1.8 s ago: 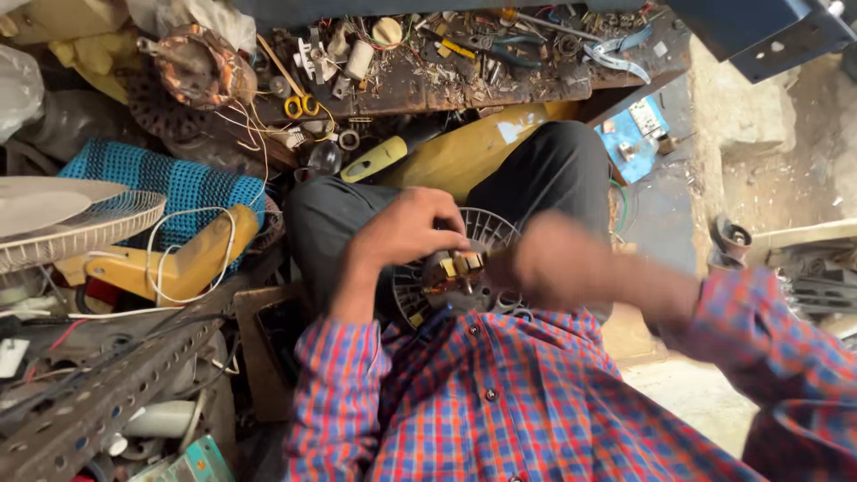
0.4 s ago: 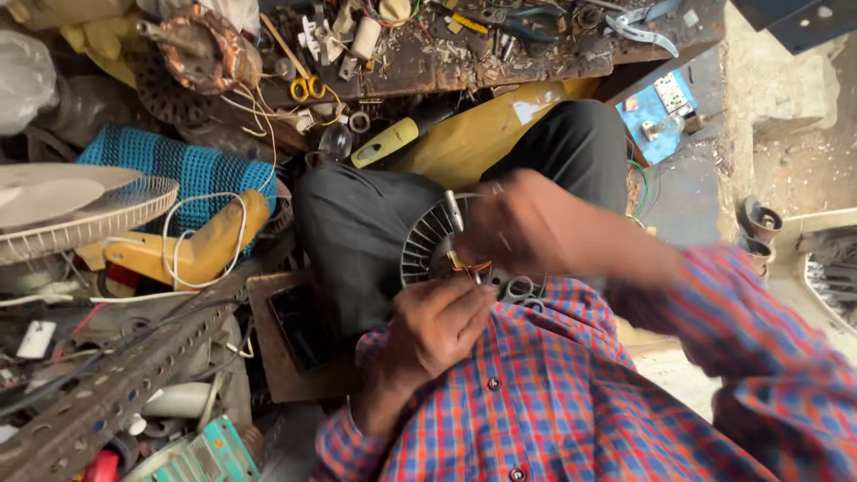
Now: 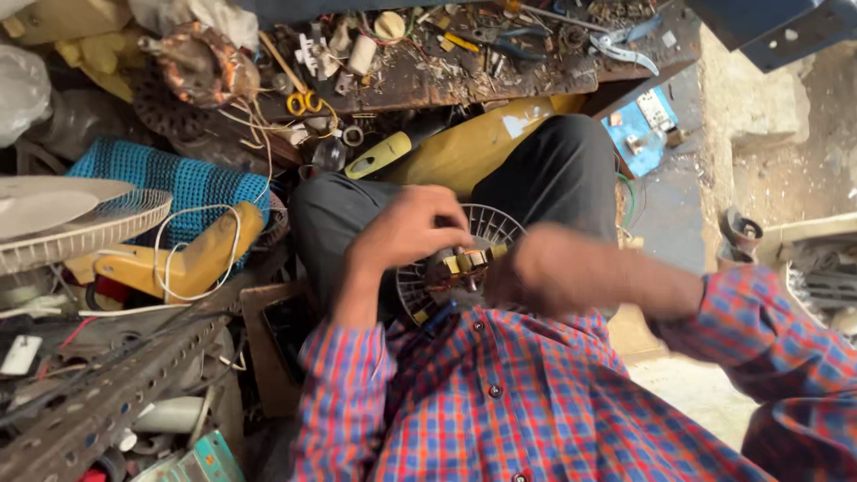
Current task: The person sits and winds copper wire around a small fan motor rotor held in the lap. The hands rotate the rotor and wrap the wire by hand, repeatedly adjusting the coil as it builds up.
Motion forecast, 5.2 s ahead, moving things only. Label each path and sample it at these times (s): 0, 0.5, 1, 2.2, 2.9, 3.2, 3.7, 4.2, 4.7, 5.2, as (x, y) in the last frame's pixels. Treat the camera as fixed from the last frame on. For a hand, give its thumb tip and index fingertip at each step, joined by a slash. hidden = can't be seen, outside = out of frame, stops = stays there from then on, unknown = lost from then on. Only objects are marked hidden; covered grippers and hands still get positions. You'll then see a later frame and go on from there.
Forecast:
small fan motor rotor with shaft and copper coils: (466, 264) (464, 262) (466, 264) (466, 265) (460, 266) (465, 265) (471, 260) (437, 276) (457, 263) (470, 261)
thin copper wire: hidden hidden hidden hidden hidden hidden hidden (569, 201) (584, 188) hidden
left hand: (477, 230)/(471, 222) (480, 220)/(467, 213) (467, 236)/(451, 233) (465, 236)/(452, 233) (482, 246)/(473, 234) (469, 301)/(456, 300) (461, 264)/(460, 250) (443, 259)/(434, 255) (444, 232)/(431, 234) (466, 262)/(461, 256)
right hand: (510, 290)/(504, 283) (517, 243)/(514, 236) (493, 210)/(498, 204) (498, 213)/(498, 209) (523, 279)/(520, 276) (478, 254)/(473, 244) (491, 322)/(481, 308) (433, 275)/(434, 265) (455, 201)/(461, 196) (508, 342)/(513, 334)

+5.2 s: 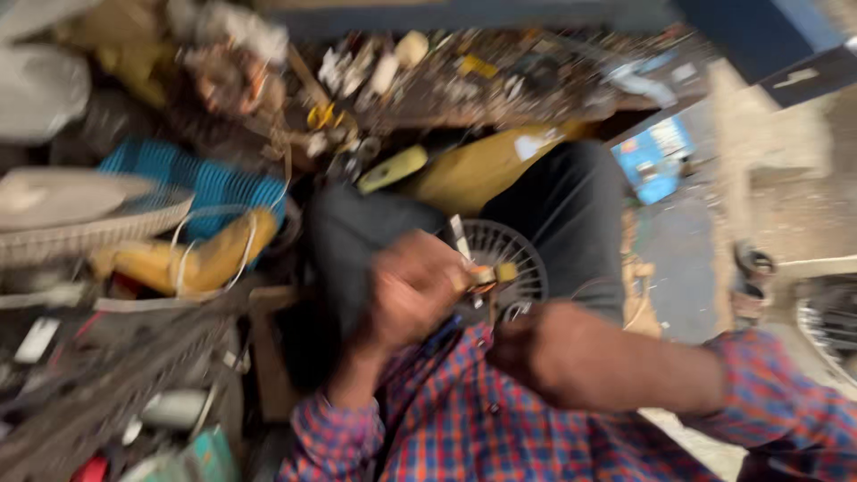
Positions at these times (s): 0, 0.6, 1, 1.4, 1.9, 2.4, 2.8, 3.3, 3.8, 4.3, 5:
left hand: (473, 278)/(468, 272) (475, 248)/(467, 244) (480, 307)/(474, 302) (488, 243)/(477, 236) (472, 257)/(459, 258) (462, 301)/(458, 299) (474, 257)/(471, 252) (493, 246)/(481, 236) (495, 248)/(480, 237) (477, 249)/(461, 246) (493, 241)/(482, 232)
right hand: (510, 360)/(516, 353) (509, 330)/(502, 322) (496, 286)/(490, 275) (531, 257)/(520, 247) (503, 226)/(497, 218) (491, 252)/(479, 244) (509, 336)/(518, 329) (523, 307)/(525, 302) (527, 258)/(517, 256) (501, 222)/(502, 216) (534, 288)/(533, 281)

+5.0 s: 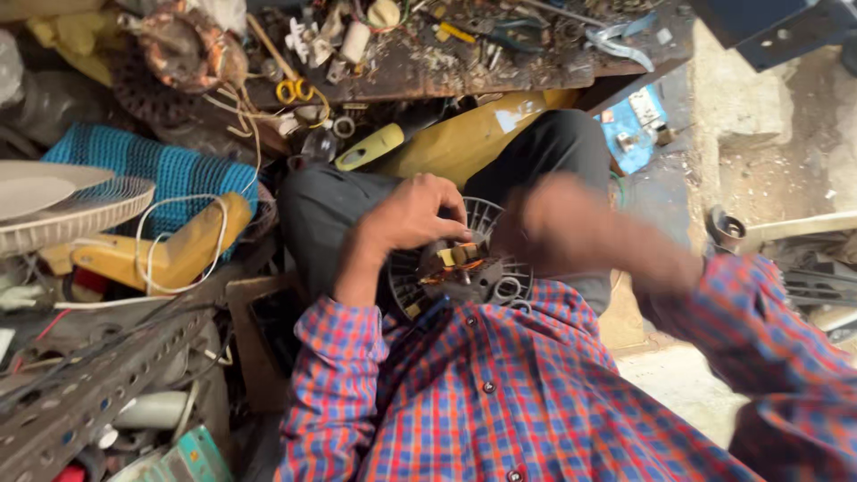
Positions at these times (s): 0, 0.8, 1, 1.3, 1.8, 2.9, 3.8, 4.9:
left hand: (481, 218)/(469, 209) (458, 281)/(449, 277) (453, 245)/(438, 249) (463, 242)/(455, 236) (473, 221)/(464, 212) (477, 225)/(459, 219) (445, 271)/(438, 275) (456, 237)/(443, 239)
right hand: (523, 263)/(521, 257) (490, 290)/(470, 279) (478, 209)/(474, 201) (498, 316)/(493, 310) (516, 277)/(508, 273) (503, 219)/(500, 215) (475, 271)/(467, 261) (486, 206)/(484, 200)

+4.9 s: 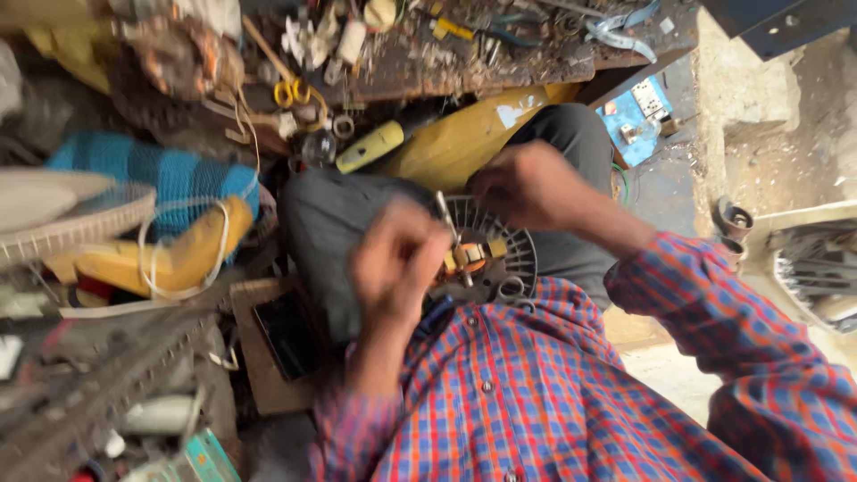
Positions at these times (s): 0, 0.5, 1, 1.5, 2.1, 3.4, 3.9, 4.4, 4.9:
thin copper wire: hidden (551, 179) hidden hidden hidden hidden hidden (567, 230) (570, 235)
left hand: (457, 238)/(444, 241) (455, 285)/(451, 280) (460, 271)/(449, 263) (467, 232)/(458, 225) (467, 236)/(460, 231) (467, 278)/(459, 275) (461, 269)/(443, 229) (448, 260)/(422, 219) (459, 239)/(454, 225)
right hand: (486, 205)/(485, 199) (467, 240)/(460, 234) (488, 290)/(482, 285) (507, 310)/(509, 300) (509, 312)/(503, 300) (480, 284)/(467, 270) (494, 159)/(487, 166) (492, 206)/(459, 212) (485, 202)/(455, 216)

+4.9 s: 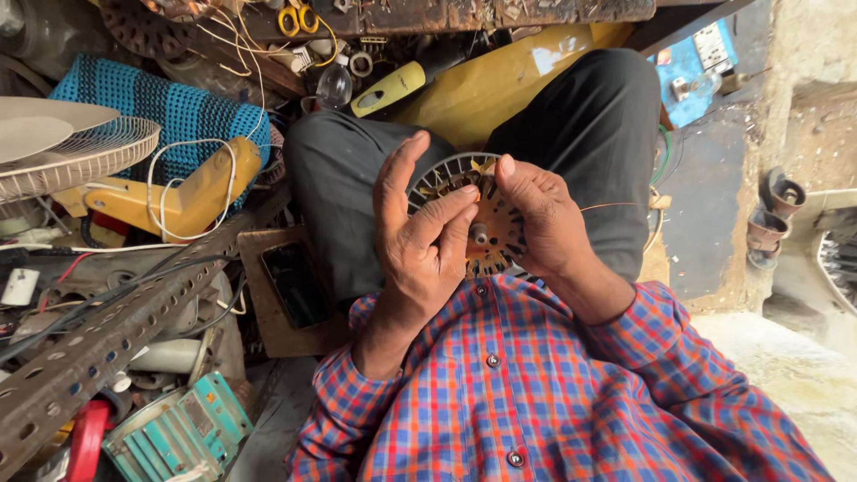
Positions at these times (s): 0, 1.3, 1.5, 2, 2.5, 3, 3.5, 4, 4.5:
left hand: (476, 203)/(471, 186) (452, 247)/(435, 206) (451, 243)/(431, 201) (452, 247)/(446, 210) (475, 222)/(473, 206) (486, 251)/(491, 236) (540, 177)/(539, 173) (477, 188)/(481, 180) (474, 192)/(462, 197)
right hand: (509, 162)/(474, 175) (500, 234)/(495, 202) (495, 239)/(489, 203) (504, 240)/(489, 206) (511, 183)/(510, 174) (522, 277)/(496, 257) (573, 149)/(571, 134) (557, 326)/(530, 310) (504, 153)/(503, 140)

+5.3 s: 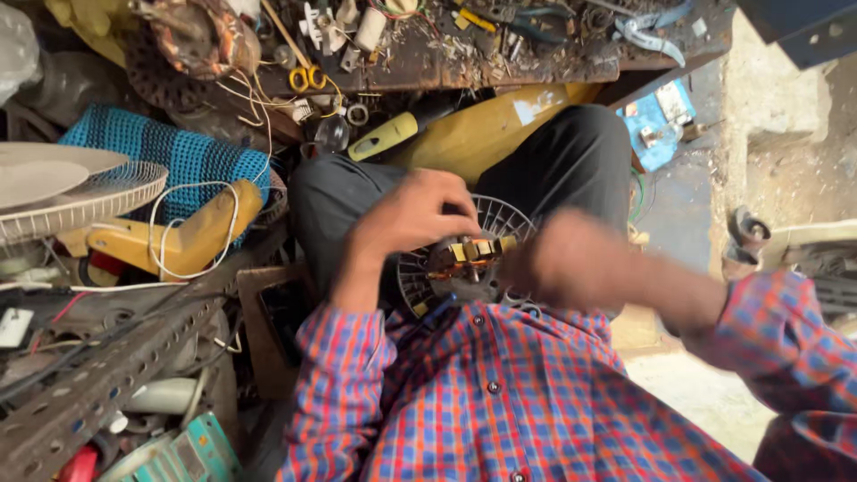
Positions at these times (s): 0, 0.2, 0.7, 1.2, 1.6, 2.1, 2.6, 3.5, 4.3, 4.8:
left hand: (495, 217)/(485, 206) (469, 285)/(468, 279) (476, 241)/(469, 228) (490, 216)/(478, 204) (479, 230)/(460, 226) (452, 259)/(445, 259) (466, 282)/(461, 286) (500, 216)/(492, 207) (482, 279)/(477, 269) (480, 230)/(474, 223)
right hand: (537, 279)/(534, 270) (499, 282)/(477, 267) (516, 307)/(518, 298) (532, 289)/(529, 280) (494, 207)/(497, 200) (485, 226)/(475, 220) (477, 256)/(471, 251) (534, 258)/(526, 254) (492, 280)/(481, 273) (521, 308)/(520, 297)

